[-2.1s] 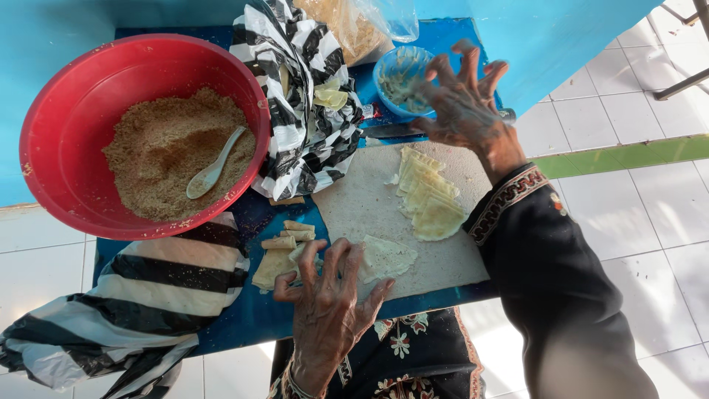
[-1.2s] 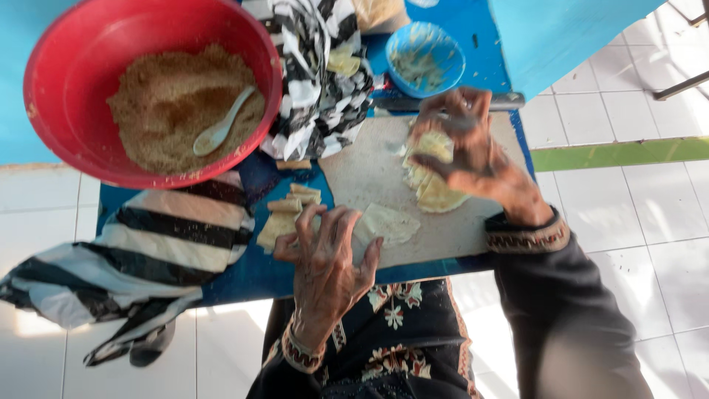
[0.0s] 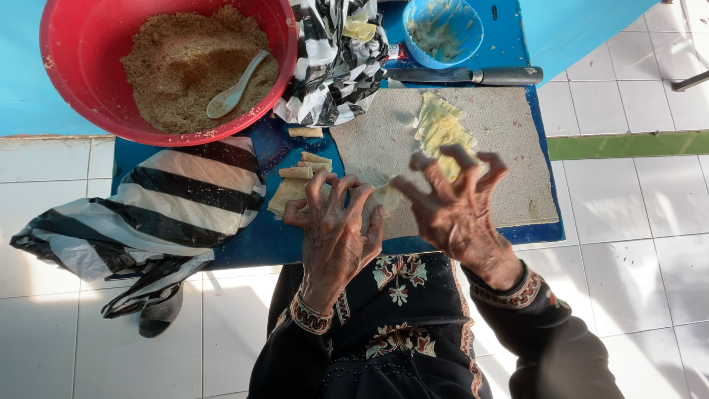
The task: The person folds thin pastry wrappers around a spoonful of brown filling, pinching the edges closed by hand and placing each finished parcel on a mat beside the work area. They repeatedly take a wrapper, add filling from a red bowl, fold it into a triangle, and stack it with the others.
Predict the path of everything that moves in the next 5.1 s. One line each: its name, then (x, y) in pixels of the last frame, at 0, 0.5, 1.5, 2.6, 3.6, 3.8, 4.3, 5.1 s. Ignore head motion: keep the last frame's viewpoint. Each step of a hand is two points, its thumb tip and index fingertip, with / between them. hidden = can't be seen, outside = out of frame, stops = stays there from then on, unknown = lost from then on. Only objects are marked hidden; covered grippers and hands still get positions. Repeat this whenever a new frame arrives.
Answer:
left hand: (377, 212)/(369, 189) (379, 213)/(373, 193) (379, 212)/(374, 189) (375, 216)/(373, 200) (376, 215)/(372, 203) (376, 216)/(370, 202) (378, 212)/(370, 202) (372, 213)/(365, 205)
right hand: (414, 187)/(393, 180) (402, 202)/(403, 184) (388, 176)/(391, 159) (407, 197)/(387, 188) (437, 207)/(411, 197) (411, 203)/(394, 193) (463, 74)/(460, 48) (439, 154)/(441, 145)

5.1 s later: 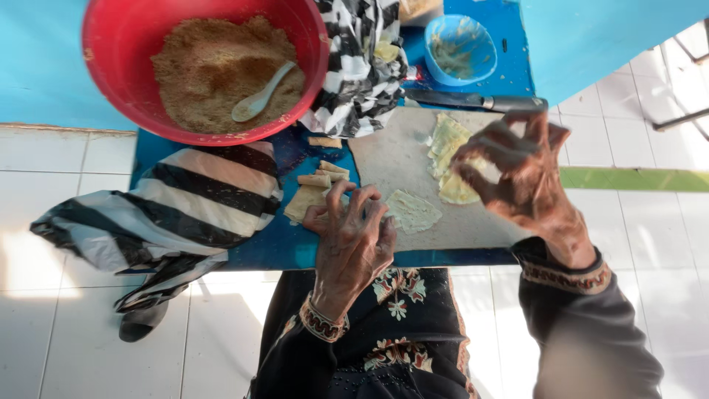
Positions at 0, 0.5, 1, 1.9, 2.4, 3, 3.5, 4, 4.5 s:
small white plastic spoon: (264, 95) (264, 95) (261, 97) (262, 75) (270, 67) (433, 199) (430, 201) (436, 197) (333, 71)
left hand: (388, 223)/(383, 216) (384, 221)/(378, 209) (391, 236)/(377, 197) (392, 236)/(379, 197) (384, 223)/(377, 202) stops
right hand: (455, 171)/(460, 163) (314, 123)/(291, 97) (254, 70)/(239, 51) (271, 58)/(283, 63) (304, 48)/(297, 41) (464, 205)/(455, 186) (459, 203)/(450, 188) (465, 197)/(463, 186) (351, 109)/(349, 74)

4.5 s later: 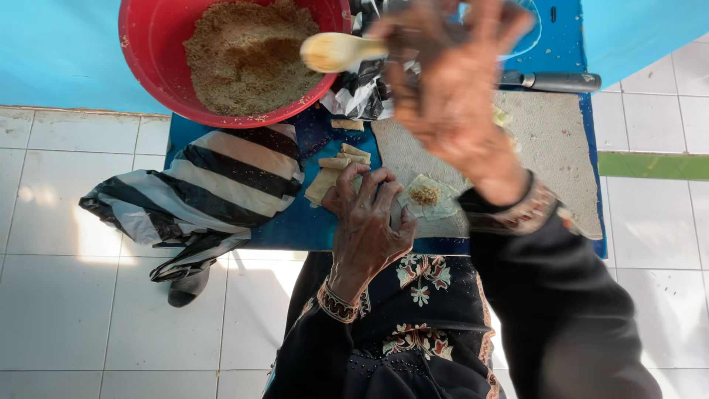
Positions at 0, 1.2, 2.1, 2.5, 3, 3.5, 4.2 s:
small white plastic spoon: (352, 50) (310, 76) stops
thin pale pastry wrapper: (427, 198) (428, 198) (428, 195) (427, 193) (427, 190) (427, 187) (419, 185)
left hand: (404, 213)/(396, 190) (409, 214)/(407, 207) (426, 211)/(425, 189) (419, 216)/(421, 203) (421, 217)/(415, 207) (421, 206)/(418, 199) (419, 203)/(418, 194)
right hand: (366, 89)/(365, 52) (456, 214)/(460, 200) (434, 209)/(444, 186) (434, 214)/(437, 198) (438, 216)/(438, 200) (434, 214)/(437, 197) (429, 203)/(431, 188)

